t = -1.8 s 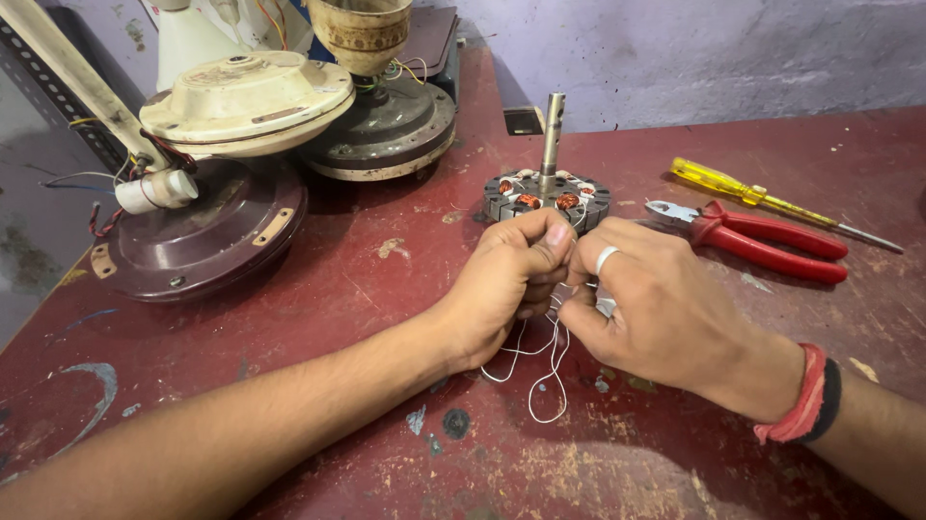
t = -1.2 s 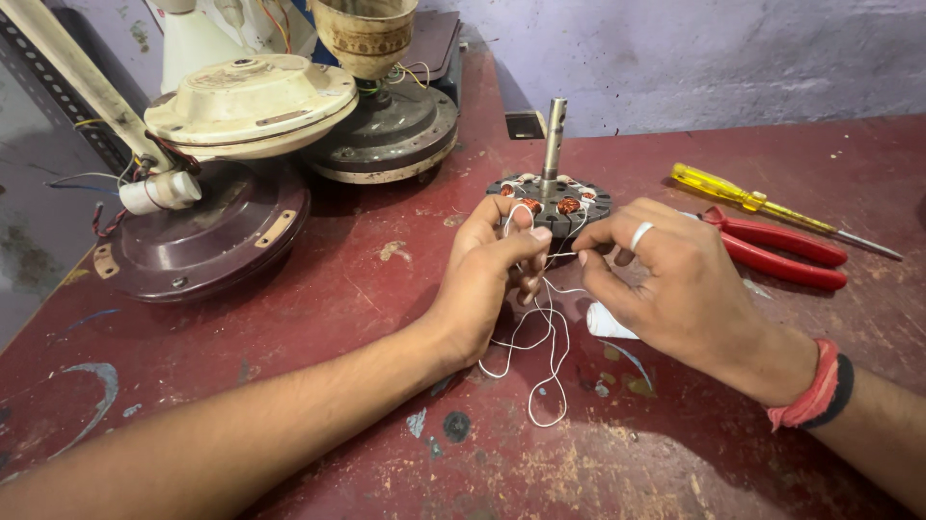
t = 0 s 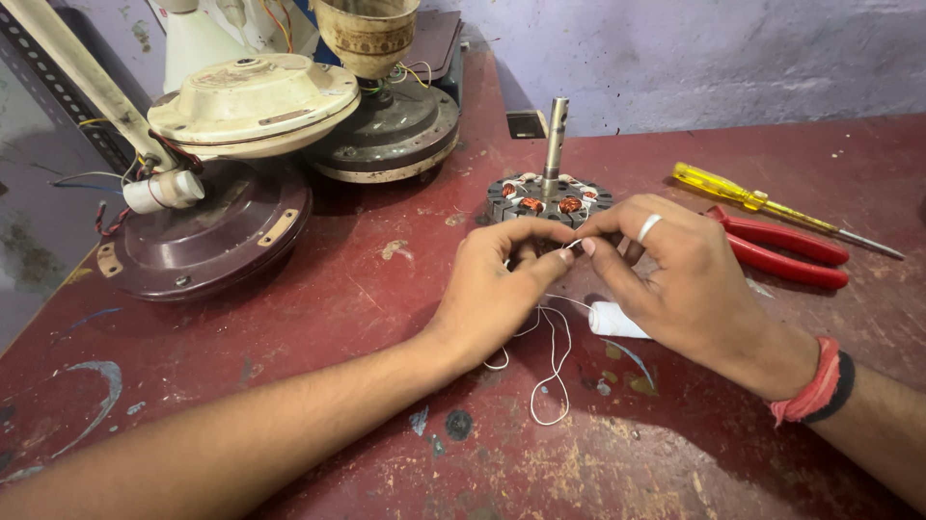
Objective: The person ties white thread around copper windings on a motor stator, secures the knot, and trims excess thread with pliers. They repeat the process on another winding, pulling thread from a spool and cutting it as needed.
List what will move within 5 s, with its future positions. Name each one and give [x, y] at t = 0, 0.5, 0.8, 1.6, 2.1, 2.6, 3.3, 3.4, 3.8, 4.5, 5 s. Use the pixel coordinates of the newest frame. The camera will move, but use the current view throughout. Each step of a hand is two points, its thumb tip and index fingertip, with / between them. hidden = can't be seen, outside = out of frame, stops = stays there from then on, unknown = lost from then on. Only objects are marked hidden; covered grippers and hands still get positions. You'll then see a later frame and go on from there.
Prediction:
red-handled pliers: [755, 241] [755, 241] [743, 240] [718, 182] [642, 205] [640, 215] [651, 220] [652, 221] [655, 233] [643, 238] [639, 234]
length of white thread: [550, 344] [548, 338] [547, 330] [544, 325] [547, 330] [553, 343] [556, 352] stops
left hand: [565, 257]/[571, 241] [554, 231]/[562, 231] [544, 222]/[551, 227] [537, 214]/[549, 216] [541, 212]/[556, 214] [562, 224]/[572, 223] [581, 238]/[582, 236] [580, 241]/[583, 239] [587, 244]/[587, 248] [572, 241]/[572, 247] [576, 242]/[579, 249]
right hand: [590, 248]/[586, 235] [644, 172]/[646, 169] [716, 251]/[785, 235] [722, 201]/[705, 209] [676, 246]/[634, 169] [658, 236]/[648, 168] [659, 236]/[651, 178] [651, 236]/[650, 182] [615, 253]/[650, 209] [640, 249]/[643, 240] [640, 255]/[623, 216]

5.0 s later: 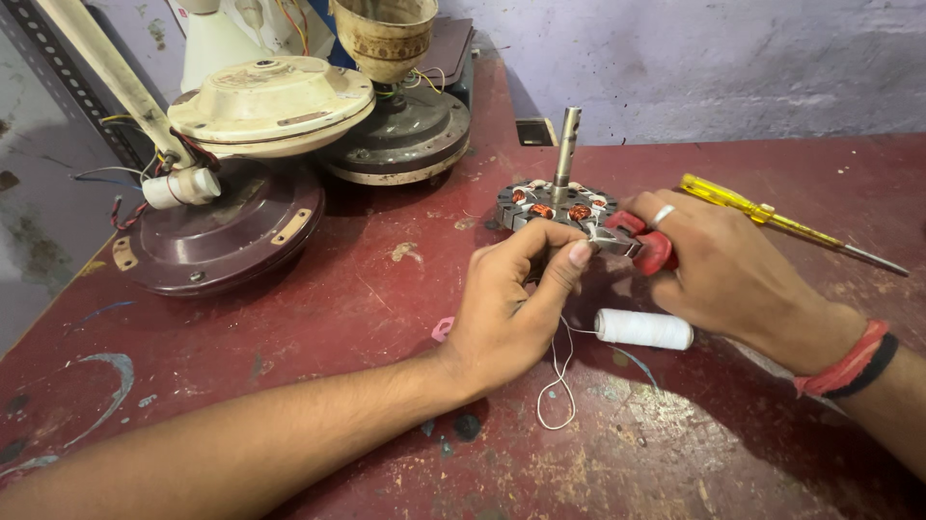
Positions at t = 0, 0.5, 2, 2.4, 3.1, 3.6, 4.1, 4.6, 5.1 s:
red-handled pliers: [645, 243] [646, 235] [714, 216] [711, 222] [764, 253] stops
length of white thread: [558, 358] [558, 359] [556, 341] [556, 341] [554, 356] [555, 355] [556, 364] [555, 364] [550, 340]
left hand: [583, 249]/[585, 256] [582, 248]/[586, 255] [560, 231]/[572, 225] [563, 234]/[571, 226] [580, 259]/[591, 256] [583, 271]/[592, 264] [571, 276]/[588, 270] [561, 277]/[581, 270] [547, 239]/[561, 231]
right hand: [645, 264]/[629, 225] [649, 250]/[643, 198] [699, 246]/[742, 218] [690, 246]/[754, 254] [598, 270]/[591, 240] [601, 276]/[603, 256] [591, 281]/[609, 271] [589, 282]/[604, 274] [736, 242]/[766, 205]

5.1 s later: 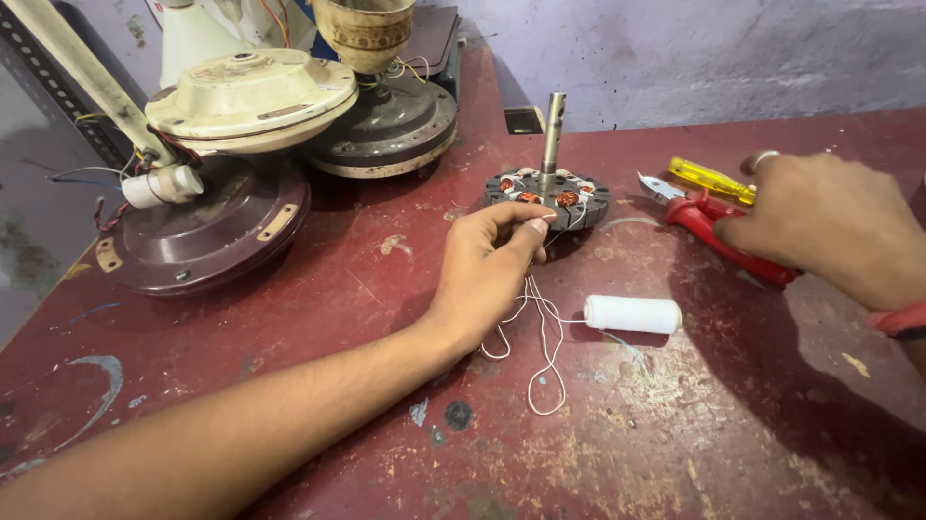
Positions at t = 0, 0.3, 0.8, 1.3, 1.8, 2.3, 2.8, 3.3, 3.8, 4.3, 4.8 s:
red-handled pliers: [716, 225] [698, 213] [773, 145] [691, 189] [629, 221] [623, 221] [620, 227] [625, 235] [641, 262] [644, 274] [643, 287]
length of white thread: [544, 329] [546, 328] [548, 330] [549, 332] [551, 337] [551, 340] [551, 340] [548, 341] [548, 367] [545, 378] [545, 394]
left hand: [538, 228]/[552, 220] [544, 225]/[558, 215] [548, 227]/[562, 220] [545, 221]/[559, 211] [547, 217]/[561, 207] [556, 222]/[568, 214] [556, 221]/[569, 213] [550, 230]/[565, 219] [569, 259]/[584, 234] [576, 266]/[594, 243] [579, 280]/[601, 261]
right hand: [727, 226]/[757, 187] [704, 243]/[738, 212] [768, 164]/[779, 144] [709, 242]/[693, 155] [658, 256]/[609, 174] [654, 242]/[616, 183] [655, 241]/[613, 192] [625, 251]/[613, 201] [625, 271]/[620, 236] [605, 283]/[618, 252] [604, 288]/[624, 267]

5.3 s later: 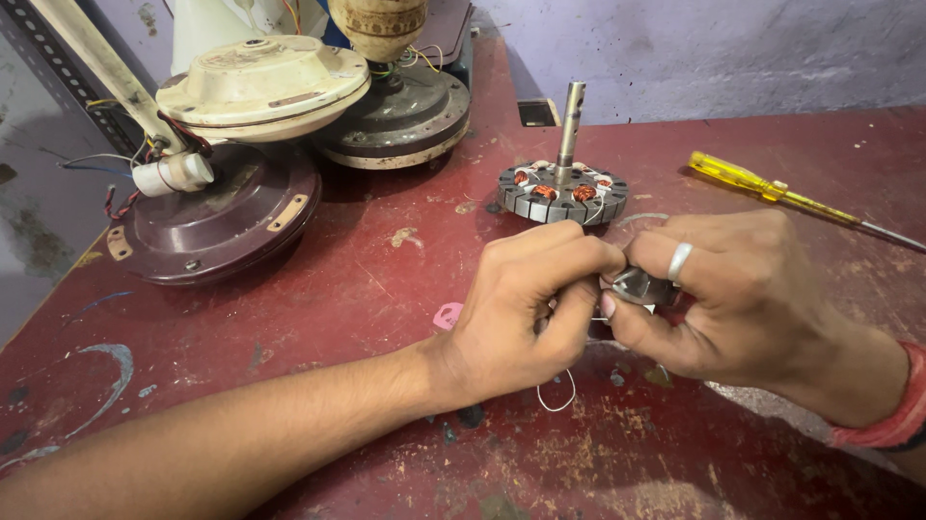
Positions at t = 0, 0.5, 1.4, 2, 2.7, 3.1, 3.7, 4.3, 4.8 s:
red-handled pliers: [661, 290] [684, 254] [786, 236] stops
white thread spool: [646, 313] [646, 313] [646, 313] [916, 61] hidden hidden hidden [836, 118] [809, 135]
length of white thread: [557, 390] [555, 348] [542, 302] [540, 293] [379, 262] [422, 228] [284, 216] [399, 232] [334, 237]
left hand: [588, 276]/[612, 267] [555, 223]/[578, 212] [483, 159]/[489, 154] [538, 198]/[525, 199] outside [233, 99]/[172, 38] [673, 294]/[705, 129] [355, 115]/[378, 139] [142, 2]/[196, 49]
right hand: [610, 299]/[644, 282] [641, 251]/[658, 235] [674, 235]/[679, 205] [902, 76]/[872, 60] outside outside [737, 214]/[746, 129] [839, 99]/[770, 131] [841, 73]/[790, 128]

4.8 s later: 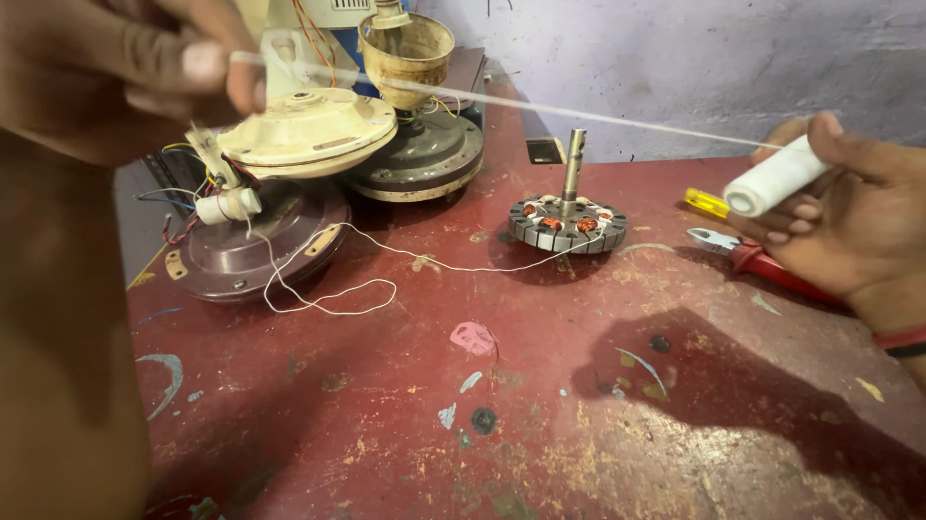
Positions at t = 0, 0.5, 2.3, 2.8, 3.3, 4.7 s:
red-handled pliers: [767, 264] [767, 264] [767, 264] [767, 264] [767, 262] [621, 336]
white thread spool: [778, 176] [788, 151] hidden [652, 219] [492, 206] [508, 222]
length of white thread: [362, 260] [361, 262] [332, 239] [340, 238] stops
left hand: [221, 67]/[258, 102] [231, 144]/[252, 162] unknown
right hand: [822, 118]/[779, 166] [819, 104]/[780, 160] outside/[911, 136] [660, 219]/[678, 197] [777, 283]/[765, 223] [619, 344]/[574, 335]

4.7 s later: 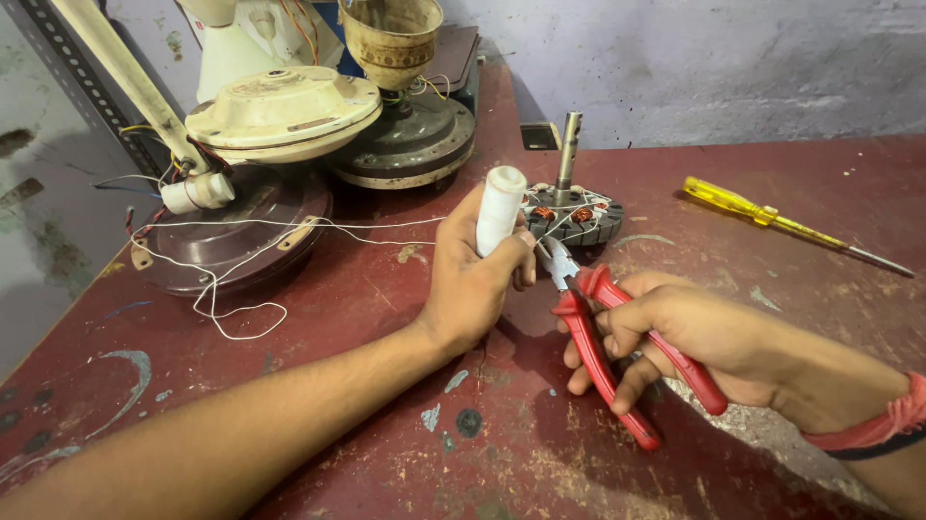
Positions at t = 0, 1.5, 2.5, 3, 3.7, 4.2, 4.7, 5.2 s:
red-handled pliers: [615, 329] [643, 305] [651, 326] stops
white thread spool: [499, 211] [495, 202] [582, 264] [778, 240] [787, 250] stops
left hand: [528, 236]/[528, 218] [520, 222]/[525, 223] [578, 289]/[579, 241] [461, 191]/[469, 186] [514, 211]/[514, 215] [510, 212]/[518, 212] [585, 280]/[577, 276] [572, 244]/[582, 254]
right hand: [613, 338]/[567, 328] [593, 349]/[629, 344] [583, 293]/[565, 249] [738, 238]/[795, 232] [551, 346]/[523, 313] [524, 329]/[520, 320] [615, 249]/[599, 248] [609, 292]/[595, 273]

